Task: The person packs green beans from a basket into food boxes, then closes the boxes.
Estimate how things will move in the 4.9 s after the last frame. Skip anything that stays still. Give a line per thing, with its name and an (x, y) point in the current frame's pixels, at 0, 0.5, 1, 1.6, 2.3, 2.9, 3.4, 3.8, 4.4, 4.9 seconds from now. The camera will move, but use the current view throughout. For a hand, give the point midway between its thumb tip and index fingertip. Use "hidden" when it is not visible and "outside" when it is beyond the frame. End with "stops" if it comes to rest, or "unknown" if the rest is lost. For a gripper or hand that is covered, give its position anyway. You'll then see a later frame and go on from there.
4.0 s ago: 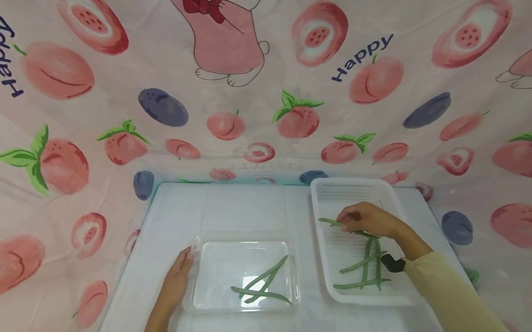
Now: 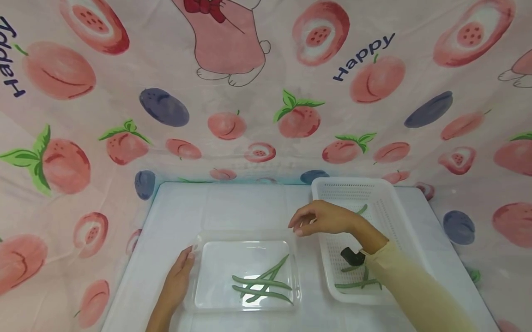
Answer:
green bean: (356, 267) (356, 267) (356, 267) (356, 267) (366, 262) (365, 262) (364, 250) (363, 238) (331, 236) (301, 238)
right hand: (294, 232) (338, 241) (355, 252) (357, 260) (359, 265) (358, 263) (358, 250) (352, 237) (320, 237) (291, 240)

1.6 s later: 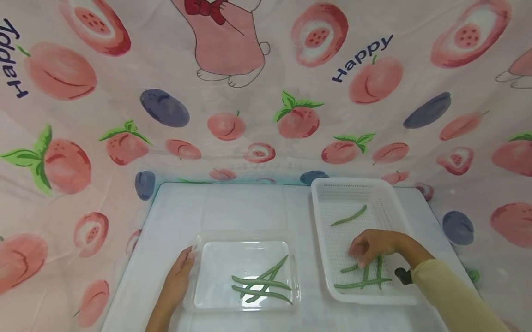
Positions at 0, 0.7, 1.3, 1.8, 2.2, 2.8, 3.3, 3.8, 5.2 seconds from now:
green bean: (365, 263) (365, 261) (363, 261) (362, 249) (361, 237) (330, 235) (300, 238) (280, 241) (259, 272)
right hand: (356, 260) (359, 265) (357, 263) (357, 250) (352, 237) (319, 237) (290, 240) (272, 242) (254, 250)

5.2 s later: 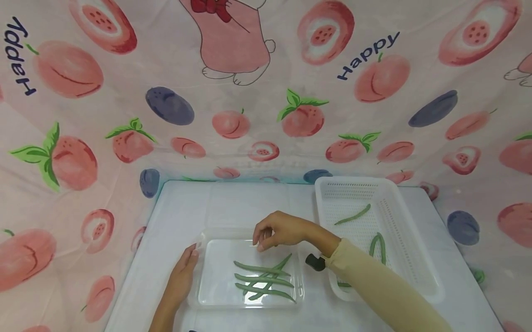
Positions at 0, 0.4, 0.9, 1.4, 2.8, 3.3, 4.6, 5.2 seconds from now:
green bean: (344, 285) (344, 285) (344, 285) (344, 285) (344, 285) (382, 286) (383, 291) (386, 278)
right hand: (258, 248) (265, 246) (291, 237) (330, 238) (360, 278) (363, 283) (364, 287) (361, 275)

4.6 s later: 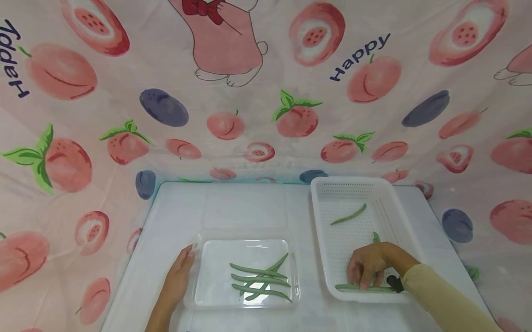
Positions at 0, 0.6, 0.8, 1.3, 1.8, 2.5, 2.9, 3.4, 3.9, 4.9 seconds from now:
green bean: (365, 289) (363, 275) (360, 269) (359, 259) (345, 248) (300, 245) (279, 247) (267, 248) (263, 250) (254, 268)
right hand: (360, 286) (356, 275) (352, 267) (350, 256) (337, 247) (291, 244) (270, 249) (260, 250) (255, 251) (270, 244)

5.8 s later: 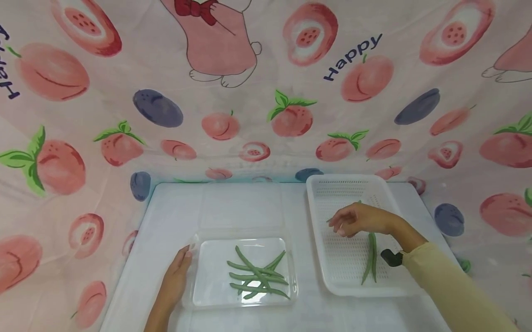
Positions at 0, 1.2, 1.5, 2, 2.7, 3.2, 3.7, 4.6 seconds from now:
right hand: (336, 230) (351, 218) (350, 208) (358, 199) (355, 206) (354, 212) (351, 207) (340, 199)

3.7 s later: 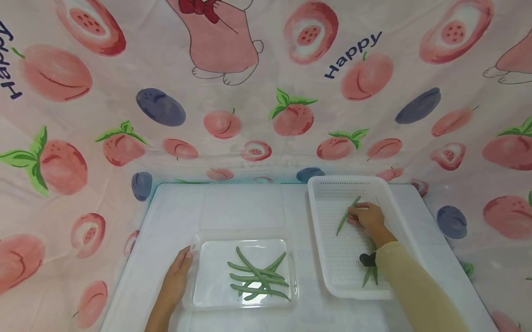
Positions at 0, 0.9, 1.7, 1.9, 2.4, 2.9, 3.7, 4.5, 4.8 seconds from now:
green bean: (347, 214) (341, 210) (299, 223) (288, 228) (275, 239) (270, 239) (266, 243) (251, 268) (251, 268)
right hand: (352, 207) (341, 198) (299, 211) (288, 216) (273, 226) (269, 229) (264, 232) (267, 231) (281, 225)

